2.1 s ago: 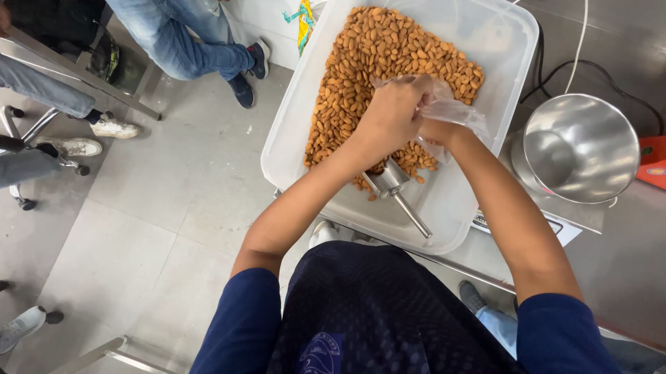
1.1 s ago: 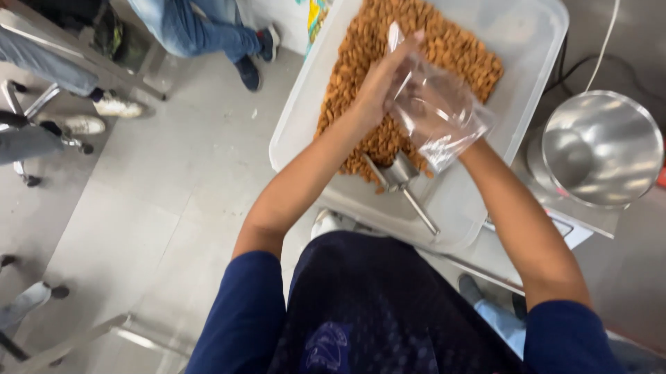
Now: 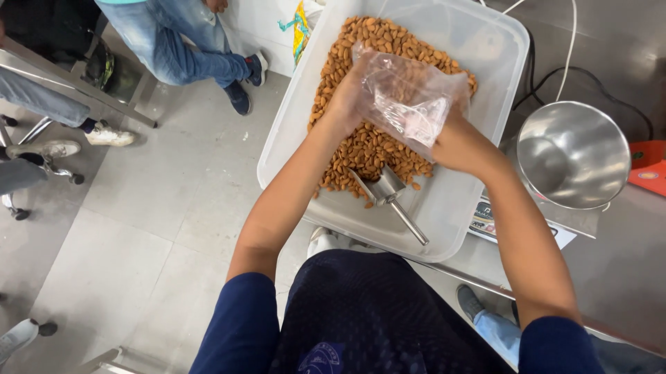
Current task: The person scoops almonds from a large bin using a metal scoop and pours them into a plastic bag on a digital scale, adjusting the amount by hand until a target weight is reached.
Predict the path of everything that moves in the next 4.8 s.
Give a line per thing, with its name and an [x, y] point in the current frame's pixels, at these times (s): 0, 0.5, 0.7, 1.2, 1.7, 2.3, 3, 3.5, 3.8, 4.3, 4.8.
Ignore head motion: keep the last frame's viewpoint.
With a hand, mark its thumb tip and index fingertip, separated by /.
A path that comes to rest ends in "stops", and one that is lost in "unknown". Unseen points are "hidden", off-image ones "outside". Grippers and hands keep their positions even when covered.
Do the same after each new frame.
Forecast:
clear plastic bag: [408, 100] [424, 98] [473, 93] [629, 124] [593, 138] [564, 153] [559, 157] [581, 183] [572, 176] stops
left hand: [372, 50]/[387, 58] [375, 37]/[424, 46] [407, 32]/[470, 37] [545, 81]/[521, 94] [640, 119]/[625, 85] [598, 124]/[609, 108] [589, 130]/[602, 118] [564, 194]/[592, 183] [440, 171]/[444, 152] [332, 166]/[327, 153] [320, 161]/[316, 146]
right hand: [420, 138]/[407, 125] [477, 144]/[490, 128] [568, 135]/[584, 104] outside [656, 154]/[650, 130] [618, 150]/[613, 143] [593, 164]/[590, 165] outside [588, 280]/[591, 266] [452, 233]/[458, 224] [421, 210]/[433, 199]

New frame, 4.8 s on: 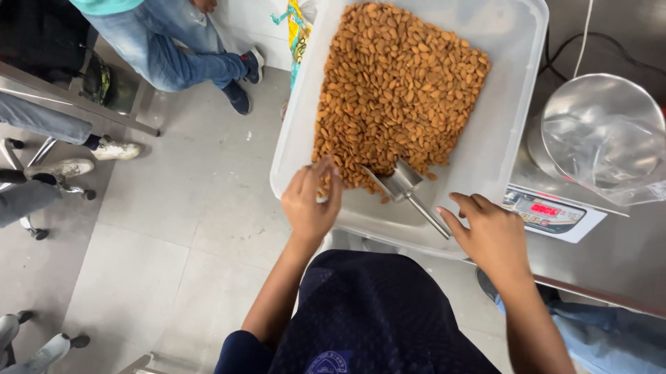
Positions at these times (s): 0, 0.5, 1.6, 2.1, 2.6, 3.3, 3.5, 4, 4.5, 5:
metal scoop: [399, 182] [407, 190] [436, 156] [401, 139] [401, 122] [409, 100] [414, 98] [420, 111] [502, 134] outside
left hand: [333, 169]/[327, 154] [351, 199]/[345, 181] [308, 245]/[261, 190] [319, 249]/[273, 201] [352, 213]/[332, 183] [363, 215]/[349, 210] [365, 217]/[351, 209] [366, 208]/[347, 204] [371, 213]/[359, 201] [574, 163]/[542, 160]
right hand: [444, 208]/[454, 196] [407, 193]/[426, 215] [443, 164]/[466, 192] [400, 152]/[400, 164] [398, 133]/[395, 140] [413, 130]/[406, 143] [420, 130]/[417, 147] [433, 138]/[424, 163] [519, 175]/[508, 203] outside

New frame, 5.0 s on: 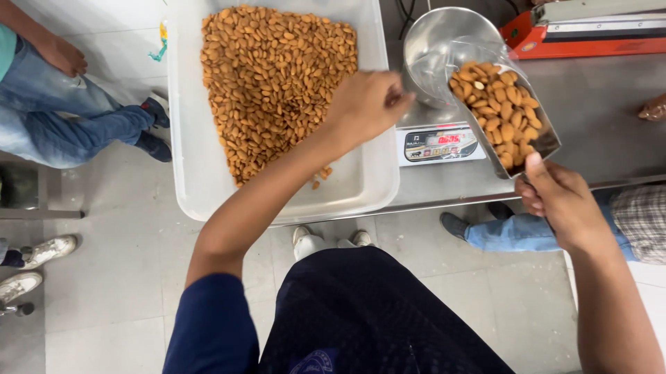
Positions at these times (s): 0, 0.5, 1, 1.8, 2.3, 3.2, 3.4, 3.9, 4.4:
clear plastic bag: [468, 64] [471, 68] [471, 69] [463, 70] [467, 59] [463, 88] stops
metal scoop: [505, 116] [521, 118] [516, 92] [568, 22] [556, 10] [309, 106] [290, 109] [273, 93] [276, 71]
left hand: [411, 99]/[392, 104] [456, 72]/[436, 82] [449, 66]/[436, 70] [450, 63]/[433, 71] [447, 53]/[432, 58] [249, 165]/[237, 181] [248, 162]/[238, 181] [251, 163]/[237, 182] [257, 164]/[243, 182]
right hand: [531, 156]/[528, 186] [547, 145]/[534, 174] [556, 95]/[561, 138] [499, 77]/[534, 67] [501, 54]/[523, 46] [319, 117]/[332, 136] [297, 120]/[309, 136] [280, 103]/[279, 117] [292, 101]/[293, 111]

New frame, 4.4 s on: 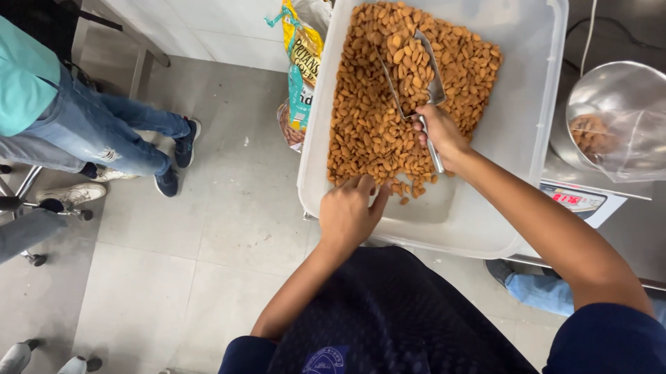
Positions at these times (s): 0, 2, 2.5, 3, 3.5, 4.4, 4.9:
clear plastic bag: [622, 143] [622, 143] [622, 143] [622, 143] [622, 143] [622, 143] [644, 133]
metal scoop: [413, 75] [469, 145] [451, 139] [456, 138] [533, 131] outside outside
right hand: [420, 110]/[416, 121] [472, 177]/[466, 194] [465, 176]/[459, 187] [469, 180]/[470, 193] [553, 187]/[549, 203] outside outside

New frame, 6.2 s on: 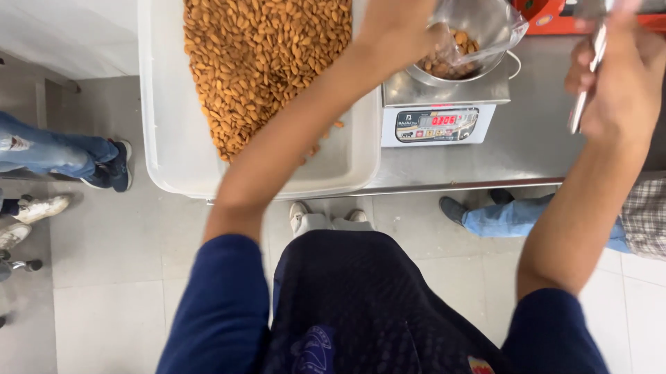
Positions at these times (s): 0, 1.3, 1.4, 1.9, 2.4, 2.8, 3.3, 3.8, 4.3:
metal scoop: [601, 12] [312, 70] [307, 66] [308, 64] [301, 50] [307, 28] [368, 66] [513, 65] [537, 72]
left hand: [440, 30]/[434, 7] [267, 143]/[259, 136] [268, 145]/[260, 138] [278, 244]/[290, 226] [314, 295]/[338, 284] [319, 267]/[333, 256] [265, 142]/[243, 125] [277, 152]/[255, 136] [273, 153]/[255, 138]
right hand: [601, 26]/[583, 46] [319, 76]/[327, 99] [311, 74]/[321, 96] [323, 85]/[321, 94] [320, 82]/[320, 93] [336, 61]/[345, 79] [378, 128]/[382, 119] [513, 138]/[514, 123] [539, 129]/[543, 133]

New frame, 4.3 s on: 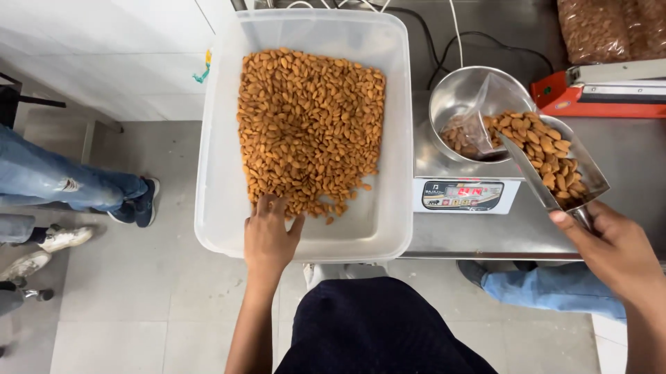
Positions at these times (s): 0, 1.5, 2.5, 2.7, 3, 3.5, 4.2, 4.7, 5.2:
metal scoop: [552, 161] [558, 160] [445, 128] [363, 111] [322, 108] [349, 146] [315, 149] [310, 144] [312, 136]
left hand: [301, 215]/[285, 199] [290, 198]/[254, 159] [263, 187]/[226, 168] [255, 188]/[221, 173] [245, 185]/[199, 172] [229, 298]/[231, 275] [258, 176]/[260, 207] [246, 183]/[245, 215] [296, 203]/[287, 216]
right hand: [557, 214]/[560, 216] [563, 206]/[560, 200] [464, 179]/[484, 174] [383, 155]/[412, 159] [328, 146]/[364, 135] [358, 174]/[381, 161] [311, 171]/[335, 184] [312, 160]/[319, 172] [315, 163]/[322, 175]

